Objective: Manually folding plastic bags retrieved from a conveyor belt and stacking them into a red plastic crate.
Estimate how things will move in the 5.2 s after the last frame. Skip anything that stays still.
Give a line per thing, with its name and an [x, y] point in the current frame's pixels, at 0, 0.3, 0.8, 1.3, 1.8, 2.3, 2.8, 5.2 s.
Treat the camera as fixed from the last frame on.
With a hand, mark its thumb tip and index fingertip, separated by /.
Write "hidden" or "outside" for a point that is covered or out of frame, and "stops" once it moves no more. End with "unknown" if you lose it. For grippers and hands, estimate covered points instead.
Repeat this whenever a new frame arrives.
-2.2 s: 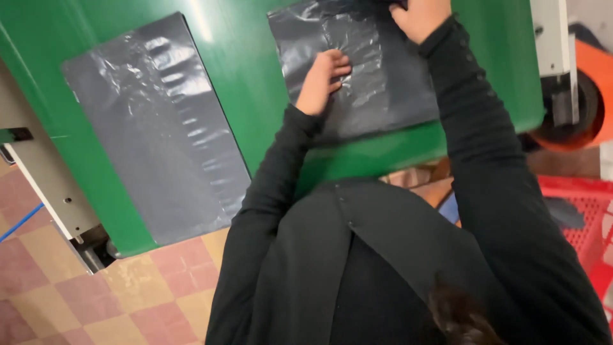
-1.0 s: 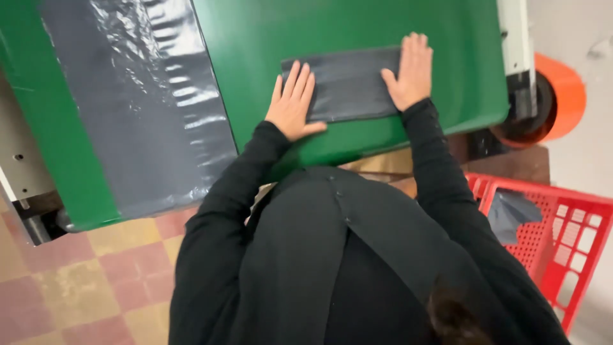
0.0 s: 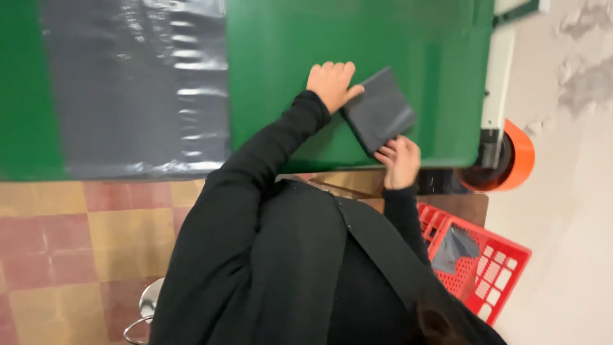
dark gray plastic bag: [379, 109] [371, 112] [371, 112] [371, 112] [371, 112] [371, 112] [371, 112] [389, 132]
dark gray plastic bag: [139, 81] [139, 81] [132, 93] [126, 39] [117, 11] [112, 49] [90, 77] [383, 102]
left hand: [361, 87]/[344, 76] [216, 177]/[216, 182] [120, 184]/[110, 188] outside/[38, 19] outside outside/[96, 13] [62, 96]/[21, 57] [386, 98]/[388, 82]
right hand: [401, 140]/[397, 143] [294, 180]/[288, 175] [238, 188]/[246, 170] outside outside [176, 37]/[162, 24] [186, 112]/[176, 106] [412, 110]/[464, 92]

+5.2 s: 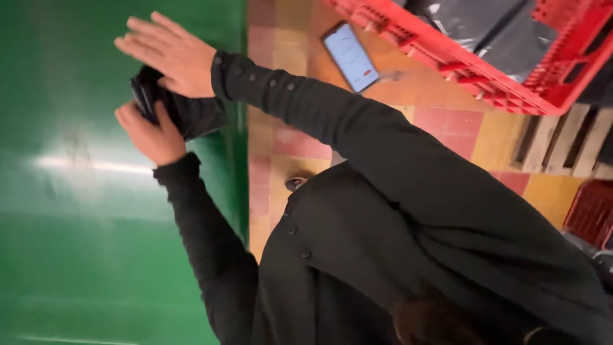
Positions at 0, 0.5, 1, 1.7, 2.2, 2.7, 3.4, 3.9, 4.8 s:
dark gray plastic bag: [187, 110] [364, 48] [488, 4] hidden hidden hidden hidden hidden hidden
dark gray plastic bag: [168, 103] [345, 32] outside hidden hidden hidden hidden hidden hidden
dark gray plastic bag: hidden hidden hidden [216, 114] [216, 127] [187, 102] [185, 106] [207, 128] [221, 104]
left hand: [165, 97]/[147, 99] [445, 22]/[437, 14] [487, 22]/[477, 7] [285, 154]/[271, 140] [282, 168]/[271, 156] [149, 143]/[151, 147] [163, 137]/[160, 133] [190, 182]/[194, 169] [193, 121]/[212, 131]

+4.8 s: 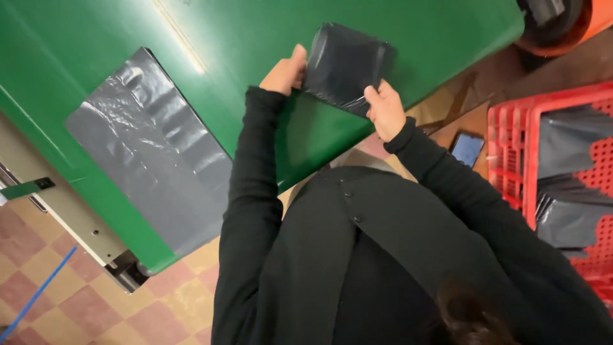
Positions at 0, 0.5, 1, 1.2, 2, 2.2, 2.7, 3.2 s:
dark gray plastic bag: [349, 69] [336, 70] [336, 70] [336, 70] [336, 70] [336, 70] [336, 70] hidden
dark gray plastic bag: [153, 151] [153, 151] [207, 172] [203, 196] [165, 112] [155, 124] [163, 122] [164, 156]
left hand: [310, 54]/[311, 78] [283, 126]/[274, 130] [207, 236]/[201, 229] [211, 250]/[209, 248] [91, 141]/[101, 137] [100, 143]/[100, 148] [111, 135]/[115, 129] [104, 192]/[109, 175]
right hand: [365, 91]/[360, 88] [379, 113]/[378, 117] [278, 186]/[284, 188] [283, 211]/[281, 198] [148, 41]/[156, 53] [134, 61]/[121, 33] [158, 64]/[159, 55] [201, 156]/[190, 156]

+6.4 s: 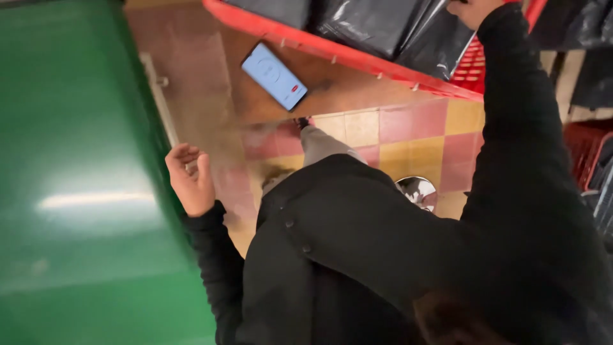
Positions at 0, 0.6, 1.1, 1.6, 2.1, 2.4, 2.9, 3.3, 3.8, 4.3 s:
dark gray plastic bag: hidden hidden [112, 218] [61, 228] [62, 172] [68, 172] [66, 203] [73, 209] [71, 185] [92, 157]
left hand: [204, 157]/[187, 148] [200, 237]/[175, 240] [197, 234]/[159, 237] [143, 231]/[132, 218] [33, 228]/[39, 229] [32, 224]/[33, 229] [68, 256]/[75, 211] [117, 242]/[100, 251] [118, 203]/[127, 199] [76, 180]/[91, 182]
right hand: [444, 11]/[446, 5] [209, 156]/[205, 149] [179, 157]/[187, 154] [188, 135]/[145, 100] outside outside outside [100, 146]/[90, 156] [154, 194]/[133, 209] [119, 136]/[118, 138]

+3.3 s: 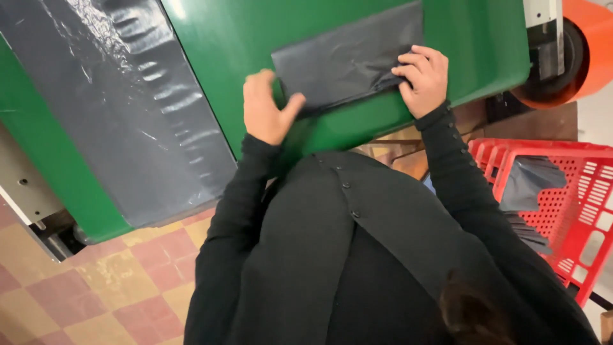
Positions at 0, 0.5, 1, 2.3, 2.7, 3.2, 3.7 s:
dark gray plastic bag: [347, 59] [381, 66] [385, 63] [365, 70] stops
dark gray plastic bag: [120, 101] [120, 101] [120, 101] [169, 144] [161, 58] [170, 66] [169, 95]
left hand: [300, 98]/[280, 76] [358, 106]/[350, 103] [357, 45]/[344, 50] [123, 267]/[121, 267] [25, 82]/[17, 77] [43, 70]/[7, 58] [29, 101]/[93, 78]
right hand: [404, 77]/[398, 72] [356, 127]/[343, 112] [401, 83]/[394, 77] [268, 191]/[270, 177] outside [149, 3]/outside [157, 96]/[145, 92]

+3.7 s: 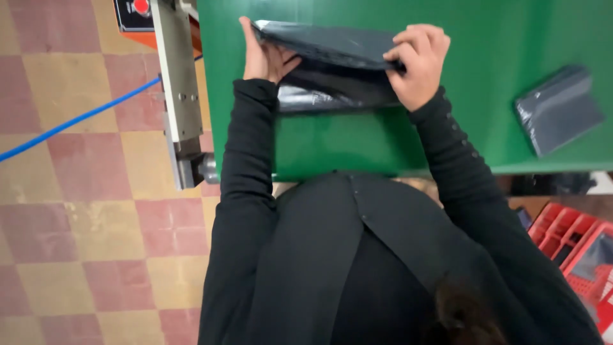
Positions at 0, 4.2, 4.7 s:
left hand: [242, 22]/[289, 25] [487, 200]/[493, 189] [469, 197]/[487, 175]
right hand: [390, 64]/[392, 57] [577, 227]/[597, 243] [571, 218]/[564, 209]

